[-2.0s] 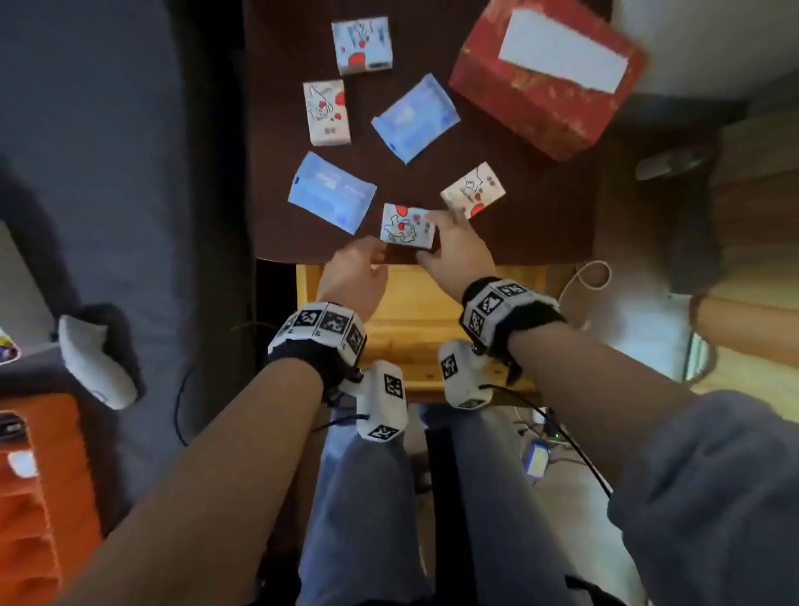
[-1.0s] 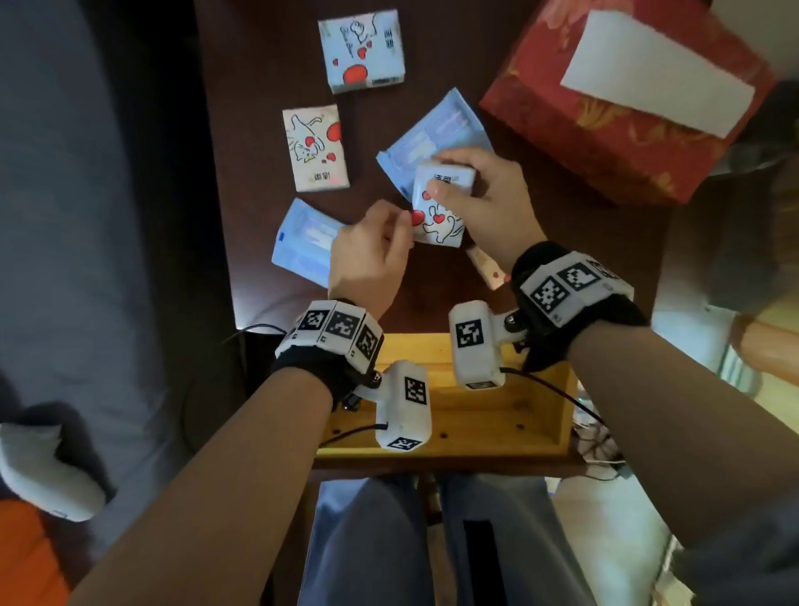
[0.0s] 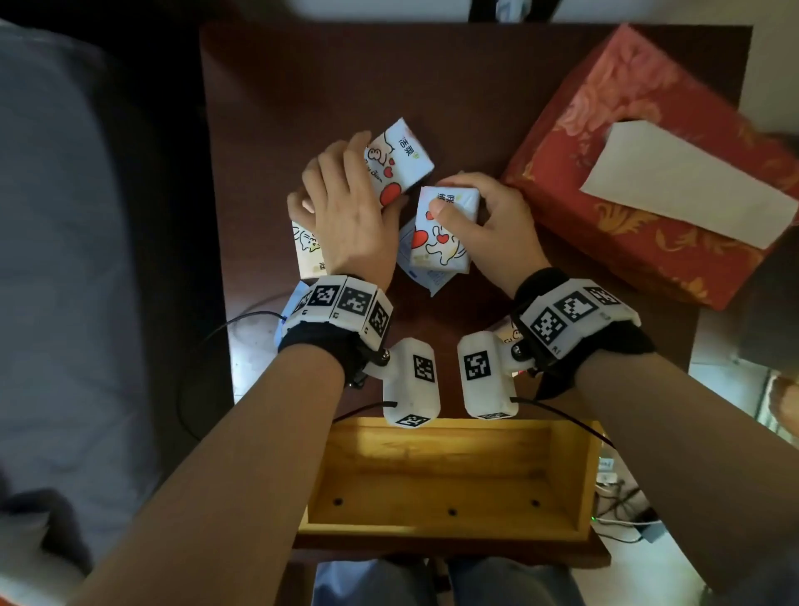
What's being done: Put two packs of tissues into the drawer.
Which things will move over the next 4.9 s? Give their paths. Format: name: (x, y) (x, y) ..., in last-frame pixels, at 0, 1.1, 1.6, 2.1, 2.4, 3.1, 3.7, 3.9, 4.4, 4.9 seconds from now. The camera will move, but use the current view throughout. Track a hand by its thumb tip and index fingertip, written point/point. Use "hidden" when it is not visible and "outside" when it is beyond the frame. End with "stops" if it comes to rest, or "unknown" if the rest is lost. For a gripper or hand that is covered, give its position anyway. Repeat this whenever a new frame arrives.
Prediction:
light blue pocket tissue pack: (444, 230) (481, 417) (430, 505) (419, 466) (425, 460) (388, 465) (363, 468) stops
light blue pocket tissue pack: (393, 164) (426, 419) (383, 505) (386, 469) (380, 468) (355, 468) (333, 472) (335, 470) stops
left hand: (401, 196)/(365, 142) (418, 415)/(412, 375) (371, 484)/(383, 459) (384, 457)/(383, 433) (378, 468)/(368, 432) (303, 475)/(296, 464) (305, 471)/(294, 463) (306, 474)/(294, 463) (316, 470)/(308, 457) (432, 433)/(432, 427)
right hand: (431, 202)/(433, 190) (466, 380)/(453, 362) (417, 477)/(412, 460) (416, 456)/(412, 429) (436, 446)/(441, 426) (393, 461)/(397, 451) (364, 459)/(352, 429) (367, 463)/(352, 432) (380, 466)/(367, 442) (488, 427)/(480, 426)

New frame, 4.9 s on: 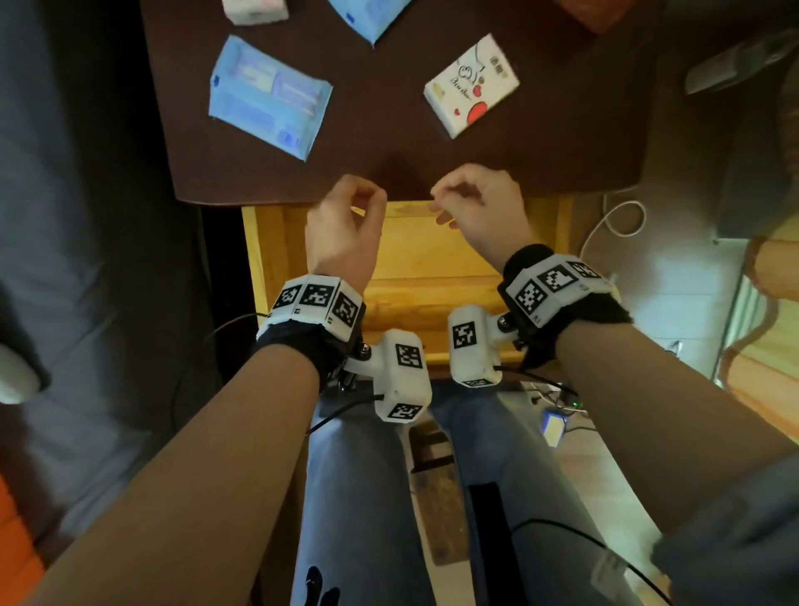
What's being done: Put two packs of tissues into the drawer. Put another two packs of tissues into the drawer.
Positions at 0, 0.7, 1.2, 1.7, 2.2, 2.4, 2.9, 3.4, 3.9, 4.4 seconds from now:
pink pocket tissue pack: (471, 85) (447, 118) (382, 70) (377, 27) (372, 18) (376, 18) (431, 131) (442, 245) (412, 293) (403, 294)
pink pocket tissue pack: (255, 10) (255, 10) (255, 10) outside (290, 12) (308, 46) (389, 163) (400, 260) (380, 289) (378, 302)
left hand: (379, 190)/(380, 193) (472, 135)/(429, 100) (317, 38)/(328, 44) outside (286, 21)/outside (288, 23)/(268, 7) (353, 102)/(357, 126) (390, 248)/(380, 236) (372, 281)/(369, 268) (355, 282)/(365, 276)
right hand: (439, 192)/(431, 194) (462, 98)/(470, 90) (369, 26)/(380, 41) outside outside outside (423, 100)/(417, 114) (435, 234)/(434, 234) (407, 288)/(414, 275) (409, 291)/(419, 284)

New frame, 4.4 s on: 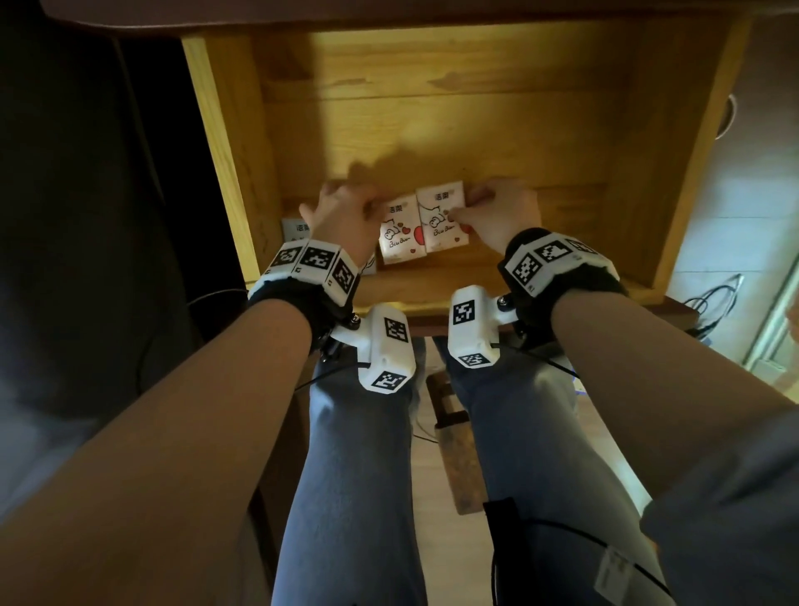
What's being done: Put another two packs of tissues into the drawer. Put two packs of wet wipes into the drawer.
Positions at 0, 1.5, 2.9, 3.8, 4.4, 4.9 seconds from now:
pink pocket tissue pack: (442, 216) (440, 242) stops
left hand: (375, 198)/(387, 191) (329, 258)/(335, 210) outside outside outside outside
right hand: (450, 211)/(462, 202) (452, 237)/(462, 241) outside outside outside outside

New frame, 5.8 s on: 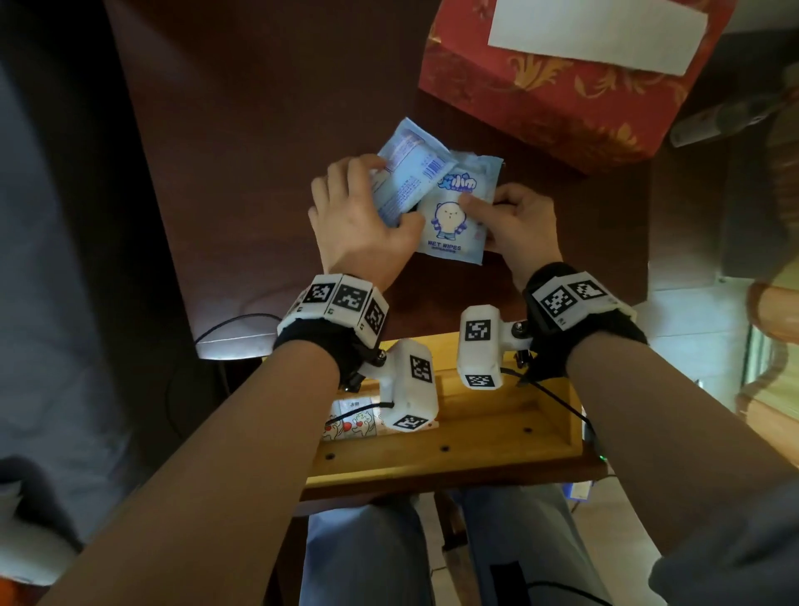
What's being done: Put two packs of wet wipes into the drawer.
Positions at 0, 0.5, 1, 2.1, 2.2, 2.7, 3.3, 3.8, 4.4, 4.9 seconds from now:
blue wet wipes pack: (457, 209) (469, 261) (467, 344) (408, 367) (408, 361) (400, 354) (389, 350) (389, 353) (389, 353) (396, 357)
blue wet wipes pack: (408, 170) (436, 245) (394, 336) (357, 368) (357, 361) (355, 361) (347, 364) (341, 360) (324, 366) (322, 360)
left hand: (413, 213)/(383, 172) (445, 286)/(416, 240) (393, 359)/(382, 354) (346, 358)/(343, 347) (344, 351)/(342, 341) (346, 368)/(336, 333) (281, 408)/(278, 395) (281, 406)/(274, 393) (280, 405)/(276, 392) (276, 399)/(275, 387)
right hand: (457, 200)/(474, 205) (447, 265)/(441, 247) (463, 332)/(459, 328) (410, 359)/(412, 355) (412, 353)/(411, 349) (418, 350)/(421, 341) (371, 376)/(377, 368) (353, 371)/(361, 369) (339, 376)/(351, 369) (412, 361)/(439, 346)

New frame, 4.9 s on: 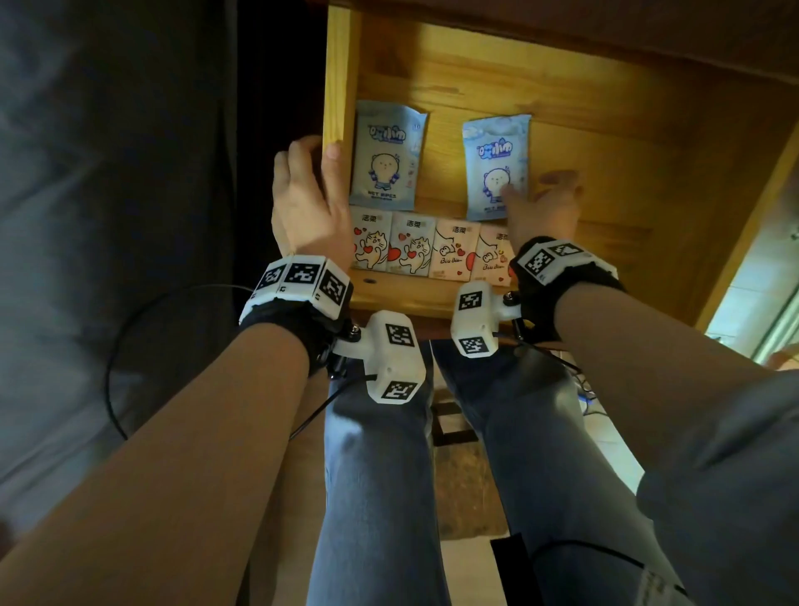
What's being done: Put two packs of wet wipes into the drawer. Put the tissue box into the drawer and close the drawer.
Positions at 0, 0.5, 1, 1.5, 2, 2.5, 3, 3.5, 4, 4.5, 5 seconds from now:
blue wet wipes pack: (496, 166) (465, 168) (453, 166) stops
left hand: (329, 149)/(322, 146) (328, 149)/(319, 148) (334, 150)/(322, 143) (514, 121)/(513, 132) outside outside outside outside outside (798, 161)/(695, 175) (741, 299)/(646, 229)
right hand: (508, 184)/(545, 177) (466, 193)/(490, 185) (455, 194)/(485, 186) (555, 193)/(551, 191) outside outside outside outside outside outside (745, 341)/(713, 301)

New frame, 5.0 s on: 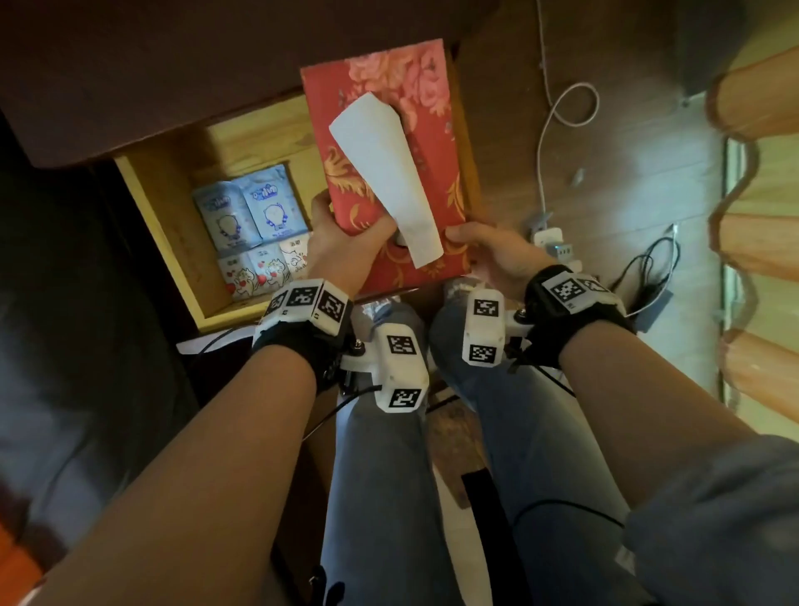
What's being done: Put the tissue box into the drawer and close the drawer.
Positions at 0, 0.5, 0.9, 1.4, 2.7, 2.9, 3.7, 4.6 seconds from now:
red floral tissue box: (386, 169) (393, 161) (395, 160) (406, 170) (409, 177) (409, 177) (409, 177) hidden
yellow wooden drawer: (306, 206) (306, 206) (306, 206) (306, 206) (311, 200) (309, 203) (283, 140) (306, 116)
left hand: (398, 212)/(342, 193) (402, 188)/(347, 195) (401, 184)/(345, 191) (420, 202)/(350, 194) (349, 272)/(364, 299) (355, 302)/(361, 321) (292, 214)/(299, 209) (252, 126)/(265, 145)
right hand: (437, 236)/(432, 216) (472, 182)/(465, 196) (470, 183)/(474, 184) (469, 184)/(473, 182) (430, 282)/(431, 263) (417, 285)/(416, 266) (369, 177)/(382, 174) (328, 107)/(359, 131)

